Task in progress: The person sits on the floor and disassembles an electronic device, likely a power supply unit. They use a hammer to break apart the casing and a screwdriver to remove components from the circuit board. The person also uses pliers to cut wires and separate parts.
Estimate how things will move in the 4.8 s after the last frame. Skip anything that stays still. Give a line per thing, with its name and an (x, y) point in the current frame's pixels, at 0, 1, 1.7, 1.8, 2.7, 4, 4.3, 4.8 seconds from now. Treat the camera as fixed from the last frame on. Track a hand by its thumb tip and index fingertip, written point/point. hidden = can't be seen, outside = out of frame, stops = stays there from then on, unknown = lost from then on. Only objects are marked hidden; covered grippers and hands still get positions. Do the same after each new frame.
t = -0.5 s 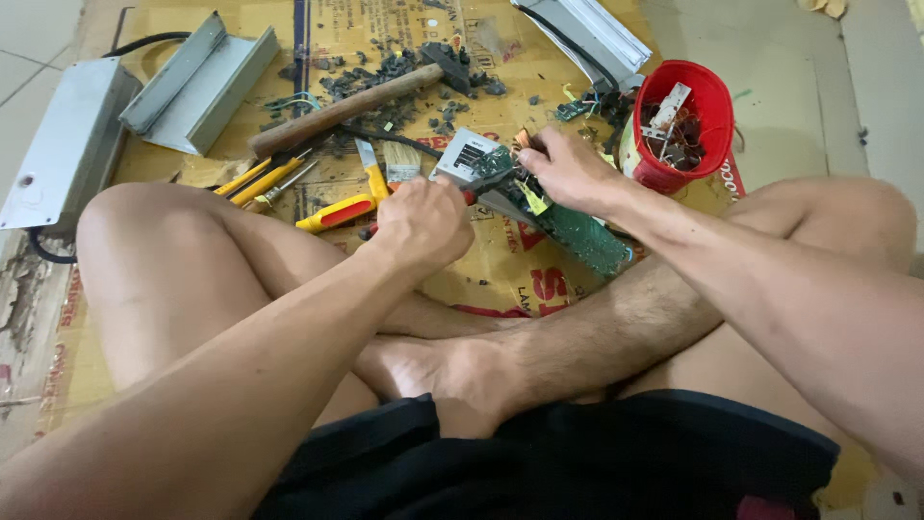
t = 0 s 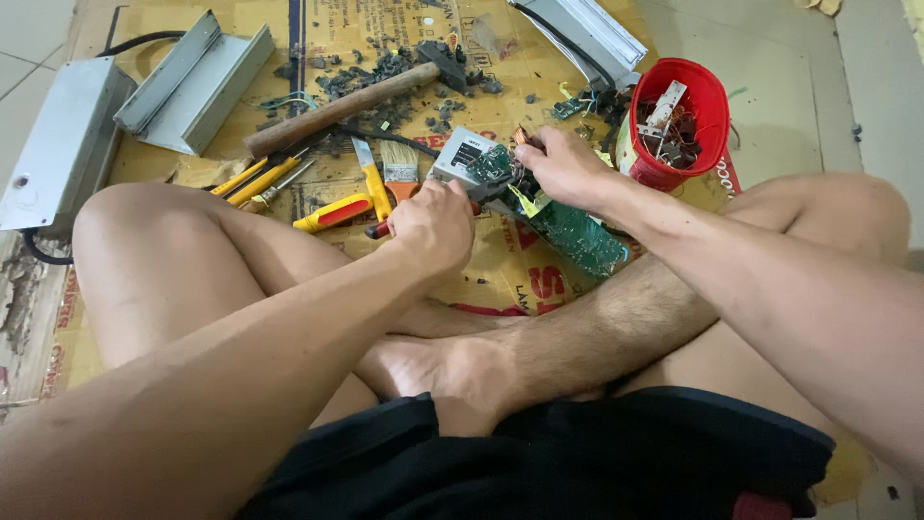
red and black pliers: (459, 199) (459, 200) (493, 204) (492, 204) (488, 244) (515, 227) (492, 229) (487, 208)
green circuit board: (557, 214) (553, 216) (533, 190) (532, 190) (534, 193) (543, 177) stops
small copper coil: (520, 137) (519, 138) (500, 156) (500, 156) (500, 156) (500, 156) (497, 143) (509, 105)
left hand: (455, 198)/(443, 207) (462, 205)/(451, 203) (477, 204)/(469, 220) (480, 211)/(470, 225) (515, 228)/(512, 245) (533, 184)/(540, 201) (516, 238)/(502, 240) (513, 186)/(504, 197)
right hand: (521, 153)/(533, 162) (508, 163)/(524, 180) (516, 196)/(535, 176) (517, 187)/(532, 174) (519, 206)/(535, 158) (539, 207)/(528, 154) (526, 202)/(526, 154) (519, 176)/(526, 159)

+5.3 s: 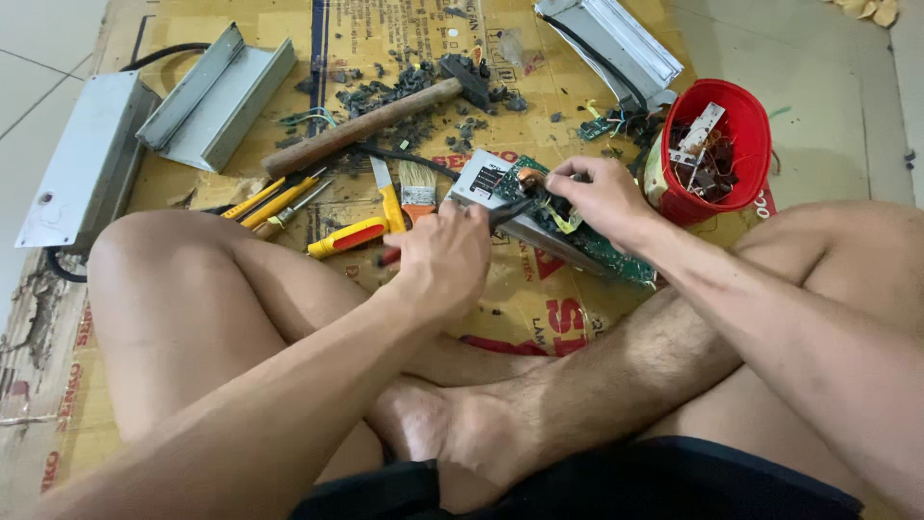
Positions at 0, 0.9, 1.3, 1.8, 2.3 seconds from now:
red and black pliers: (469, 227) (501, 219) (512, 261) (519, 261) (492, 223)
green circuit board: (572, 221) (572, 218) (563, 199) stops
small copper coil: (528, 179) (492, 197) (499, 211) (496, 206) (495, 197)
left hand: (458, 245)/(463, 231) (496, 242)/(493, 249) (532, 236)/(539, 249) (554, 219)/(551, 247) (473, 242)/(463, 229)
right hand: (547, 184)/(548, 183) (533, 189)/(557, 149) (554, 220)/(563, 186) stops

